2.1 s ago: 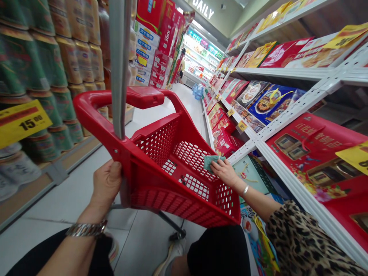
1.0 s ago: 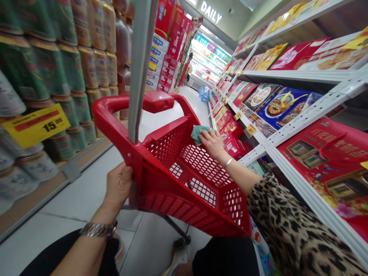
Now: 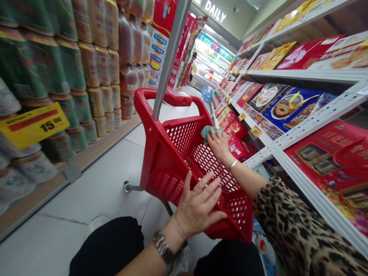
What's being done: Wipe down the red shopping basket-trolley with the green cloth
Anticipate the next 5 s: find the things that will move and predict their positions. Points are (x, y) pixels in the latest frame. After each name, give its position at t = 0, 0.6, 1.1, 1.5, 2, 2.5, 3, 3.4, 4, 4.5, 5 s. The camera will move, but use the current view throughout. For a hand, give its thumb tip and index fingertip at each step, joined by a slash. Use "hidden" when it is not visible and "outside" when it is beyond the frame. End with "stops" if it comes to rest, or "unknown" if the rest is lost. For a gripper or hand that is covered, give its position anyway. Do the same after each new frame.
red shopping basket-trolley: (193, 165) (187, 166) (184, 169) (189, 172) (188, 173) (184, 179) (191, 181) (191, 187) (196, 193) stops
green cloth: (208, 133) (195, 142) (191, 150) (205, 129) (197, 137) (184, 162) (187, 126) (192, 138) (185, 173) (199, 128) (186, 160)
left hand: (225, 212)/(220, 192) (204, 193)/(204, 200) (198, 194)/(194, 206) (198, 196)/(196, 207) (192, 197)/(172, 167) (178, 188)/(166, 154) (171, 175)/(169, 151) (169, 177)/(168, 154) (174, 179)/(175, 158) (178, 181)/(178, 160) (178, 182)/(179, 161)
right hand: (209, 140)/(206, 136) (195, 148)/(194, 149) (192, 157)/(192, 159) (206, 133)/(204, 132) (200, 140)/(198, 139) (187, 163)/(186, 165) (191, 131)/(187, 128) (193, 143)/(189, 139) (186, 170)/(188, 174) (205, 135)/(198, 128) (182, 168)/(180, 168)

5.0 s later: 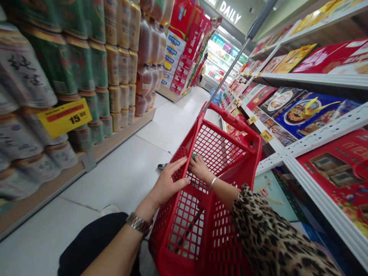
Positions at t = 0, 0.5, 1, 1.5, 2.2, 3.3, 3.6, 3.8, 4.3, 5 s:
red shopping basket-trolley: (207, 192) (208, 192) (206, 191) (208, 190) (204, 187) (208, 189) (208, 189) (208, 190) (211, 192) (214, 198)
green cloth: (194, 159) (203, 153) (235, 136) (220, 126) (200, 135) (220, 142) (240, 137) (242, 142) (247, 163) (249, 210)
left hand: (188, 179)/(189, 159) (188, 178)/(188, 158) (188, 178)/(187, 159) (187, 180)/(187, 159) (186, 179)/(186, 158) (189, 180)/(187, 159) (188, 180)/(187, 159) (189, 181)/(187, 160) (190, 183)/(189, 163) (190, 181)/(182, 169)
right hand: (189, 167)/(188, 166) (202, 159)/(203, 161) (240, 141)/(235, 135) (225, 133)/(220, 127) (197, 142)/(194, 140) (220, 148)/(217, 149) (244, 145)/(237, 137) (247, 151)/(240, 143) (257, 174)/(248, 164) (262, 227)/(250, 209)

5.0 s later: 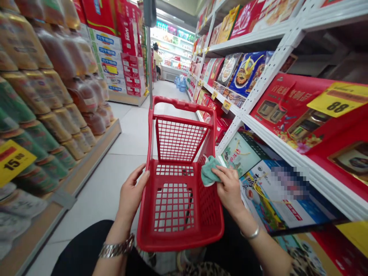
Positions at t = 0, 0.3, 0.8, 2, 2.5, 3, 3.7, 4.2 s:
red shopping basket-trolley: (178, 175) (182, 175) (181, 176) (201, 168) (206, 167) (206, 163) (187, 153) (181, 154)
green cloth: (210, 171) (211, 174) (211, 207) (222, 205) (222, 211) (228, 192) (216, 170) (215, 169)
left hand: (149, 171)/(146, 165) (147, 204)/(140, 194) (138, 211)/(138, 197) (190, 214)/(174, 196) (196, 222)/(186, 195) (215, 216)/(201, 198) (209, 195)/(199, 178) (160, 152)/(156, 148)
right hand: (221, 178)/(210, 170) (221, 182)/(210, 174) (223, 215)/(208, 207) (232, 213)/(219, 204) (230, 221)/(218, 212) (236, 200)/(225, 191) (222, 173)/(216, 171) (222, 175)/(214, 169)

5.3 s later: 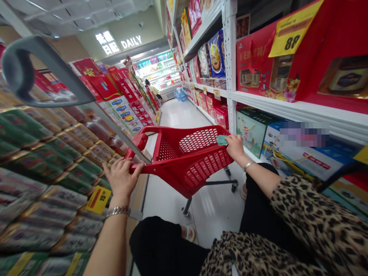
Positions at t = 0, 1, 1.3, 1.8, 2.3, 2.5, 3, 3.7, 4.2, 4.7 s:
green cloth: hidden (202, 152) (227, 142) (174, 170) (185, 170) (207, 163) (199, 163) (183, 175) (205, 165) (246, 144)
left hand: (141, 164)/(137, 166) (154, 161)/(148, 170) (155, 161)/(149, 169) (155, 161)/(148, 170) (155, 161)/(148, 170) (156, 161)/(148, 170) (159, 161)/(149, 170) (150, 163)/(141, 172) (152, 162)/(142, 172) (153, 162)/(142, 172)

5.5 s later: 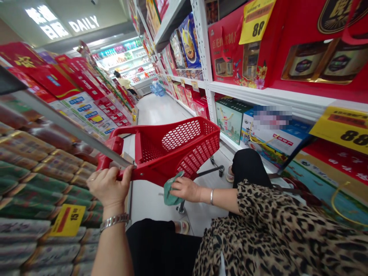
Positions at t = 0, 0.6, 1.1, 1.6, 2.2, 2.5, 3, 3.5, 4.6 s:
green cloth: (172, 190) (206, 152) (204, 146) (174, 183) (220, 140) (217, 135) (208, 150) (211, 145) (217, 143)
right hand: (173, 190)/(172, 191) (208, 152)/(203, 152) (209, 146)/(203, 145) (175, 183)/(173, 185) (225, 140)/(219, 138) (224, 138)/(218, 137) (215, 150)/(207, 148) (213, 149)/(208, 149) (220, 143)/(215, 143)

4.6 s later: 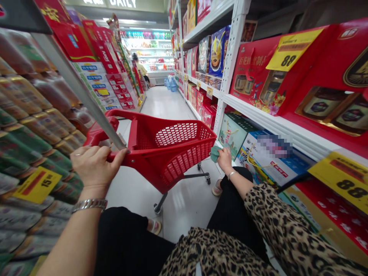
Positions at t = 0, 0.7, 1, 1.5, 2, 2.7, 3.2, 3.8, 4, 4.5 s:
green cloth: (215, 153) (175, 184) (173, 185) (190, 171) (205, 159) (180, 189) (181, 190) (182, 191) (182, 193) (179, 161)
left hand: (126, 148)/(109, 160) (129, 149)/(111, 161) (130, 149)/(109, 161) (128, 150)/(110, 162) (132, 151)/(112, 163) (148, 150)/(134, 163) (148, 151)/(137, 162) (153, 151)/(143, 162) (156, 154)/(148, 162) (120, 159)/(122, 153)
right hand: (218, 154)/(213, 152) (181, 184)/(176, 185) (179, 183)/(174, 184) unknown

